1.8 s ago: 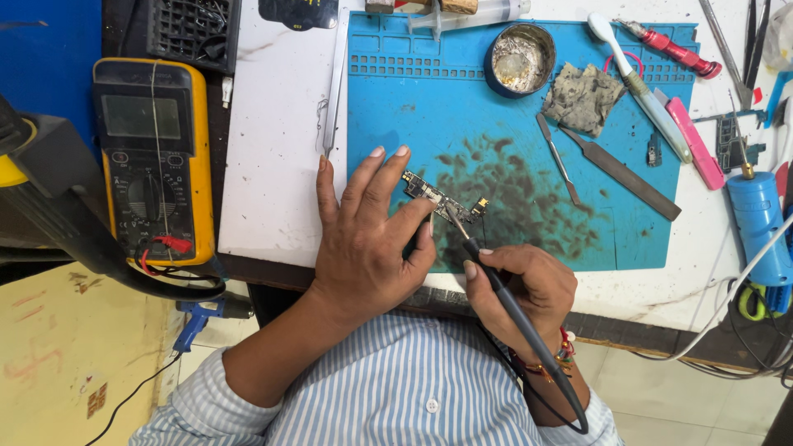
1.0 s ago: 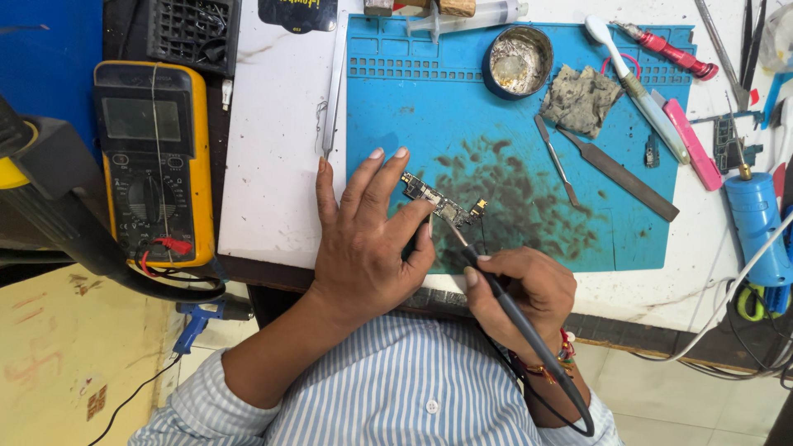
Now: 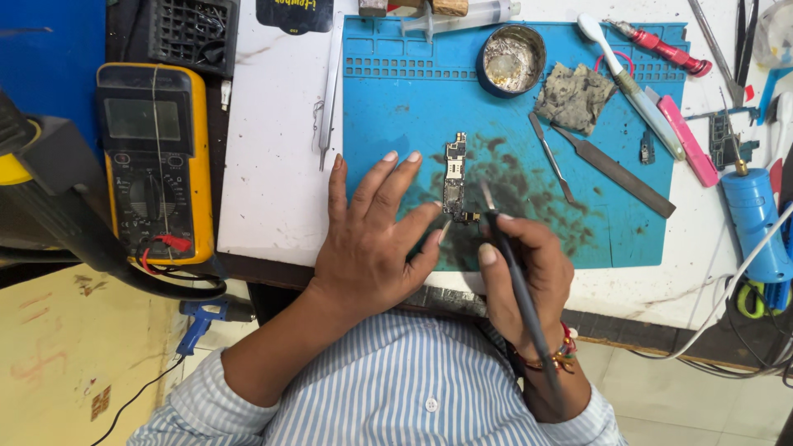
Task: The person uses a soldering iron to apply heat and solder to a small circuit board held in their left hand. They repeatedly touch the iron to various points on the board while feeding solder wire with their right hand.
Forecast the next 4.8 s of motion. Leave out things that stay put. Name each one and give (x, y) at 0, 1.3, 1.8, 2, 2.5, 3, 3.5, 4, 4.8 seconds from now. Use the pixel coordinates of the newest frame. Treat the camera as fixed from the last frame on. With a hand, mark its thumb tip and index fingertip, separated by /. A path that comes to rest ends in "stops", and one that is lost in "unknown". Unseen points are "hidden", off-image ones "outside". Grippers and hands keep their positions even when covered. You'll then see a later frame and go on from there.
small circuit board: (455, 181) (452, 180) (451, 179) (452, 180) (452, 179) (452, 180) (450, 181) (463, 197) (465, 199)
dark gray soldering iron: (519, 285) (511, 289) (512, 292) (514, 296) (515, 298) (517, 298) (500, 288) (516, 303) (509, 305)
right hand: (489, 250)/(507, 225) (471, 242)/(482, 233) (470, 244)/(483, 236) (472, 245)/(483, 238) (474, 246)/(485, 239) (477, 247)/(486, 243) (481, 236)/(488, 218) (485, 256)/(497, 243) (468, 257)/(482, 247)

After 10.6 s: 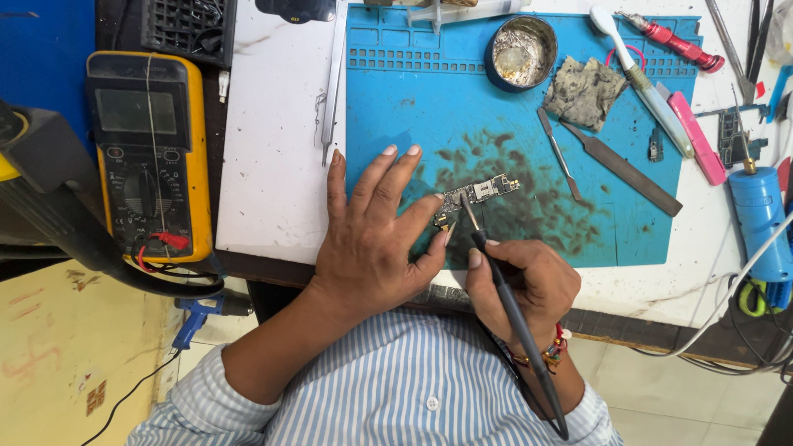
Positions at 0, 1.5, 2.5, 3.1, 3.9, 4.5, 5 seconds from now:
small circuit board: (472, 193) (472, 195) (464, 205) (471, 212) stops
left hand: (445, 239)/(430, 204) (445, 239)/(430, 203) (430, 225)/(431, 193) (437, 230)/(439, 195) stops
right hand: (475, 252)/(492, 248) (479, 250)/(494, 245) (489, 235)/(500, 218) (490, 252)/(504, 244) (480, 251)/(494, 247) stops

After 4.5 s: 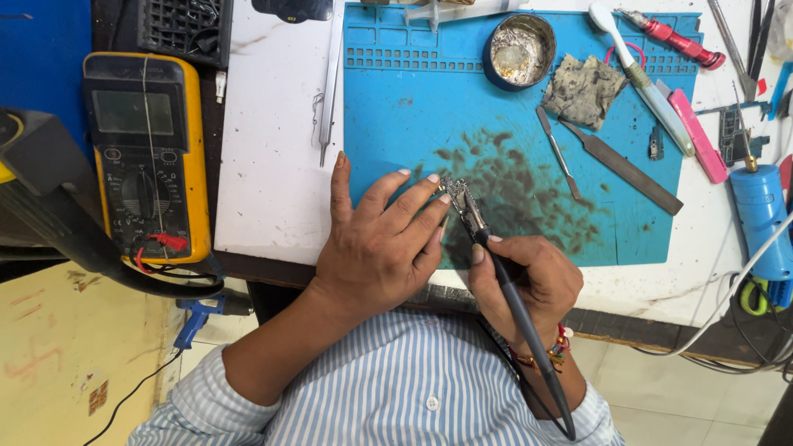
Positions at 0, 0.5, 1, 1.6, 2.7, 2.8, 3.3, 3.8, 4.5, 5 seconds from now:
small circuit board: (468, 212) (470, 212) (470, 212) (470, 212) (470, 211) (465, 210) (456, 212) stops
dark gray soldering iron: (513, 300) (511, 301) (511, 301) (513, 299) (517, 295) (513, 295) (543, 294) (524, 309) stops
left hand: (440, 232)/(440, 201) (440, 232)/(441, 200) (440, 232)/(441, 200) (439, 232)/(441, 199) (443, 233)/(438, 202) (443, 235)/(443, 197) (446, 248)/(439, 205) (440, 243)/(429, 211) stops
right hand: (478, 249)/(493, 246) (477, 250)/(493, 245) (478, 248)/(495, 244) (481, 246)/(495, 242) (497, 233)/(505, 217) (486, 237)/(493, 223) (517, 251)/(533, 232) (484, 259)/(501, 252) (478, 256)/(496, 249) (477, 257)/(495, 249)

